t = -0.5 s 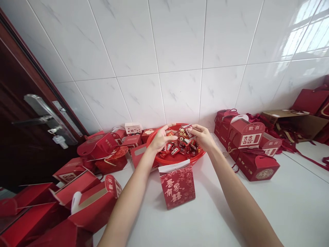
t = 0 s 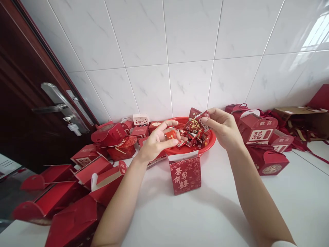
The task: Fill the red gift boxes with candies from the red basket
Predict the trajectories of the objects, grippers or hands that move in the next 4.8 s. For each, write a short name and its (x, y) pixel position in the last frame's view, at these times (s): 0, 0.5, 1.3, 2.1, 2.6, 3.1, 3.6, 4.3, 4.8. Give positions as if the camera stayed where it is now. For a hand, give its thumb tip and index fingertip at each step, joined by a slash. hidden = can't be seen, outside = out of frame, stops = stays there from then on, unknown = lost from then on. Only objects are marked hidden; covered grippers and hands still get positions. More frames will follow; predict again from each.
red floral gift box with gold characters: (186, 174) (186, 174) (185, 171) (187, 176) (188, 174) (192, 158) (239, 132) (311, 132) hidden
dark red snack packet: (195, 121) (200, 124) (195, 136) (184, 155) hidden hidden hidden hidden hidden
small orange-red wrapped candy: (171, 135) (184, 150) hidden hidden hidden hidden hidden hidden hidden
left hand: (179, 141)/(179, 126) (188, 156)/(196, 140) (182, 154)/(187, 153) (185, 169)/(188, 156) (180, 171)/(192, 152) (179, 143)/(184, 134) (174, 145)/(182, 138) (153, 134)/(155, 131) (147, 150)/(148, 141)
right hand: (201, 118)/(204, 119) (205, 120)/(207, 120) (197, 131)/(198, 131) (189, 153)/(187, 157) (196, 151)/(192, 146) (199, 131)/(207, 143) (267, 114)/(268, 114) outside unknown

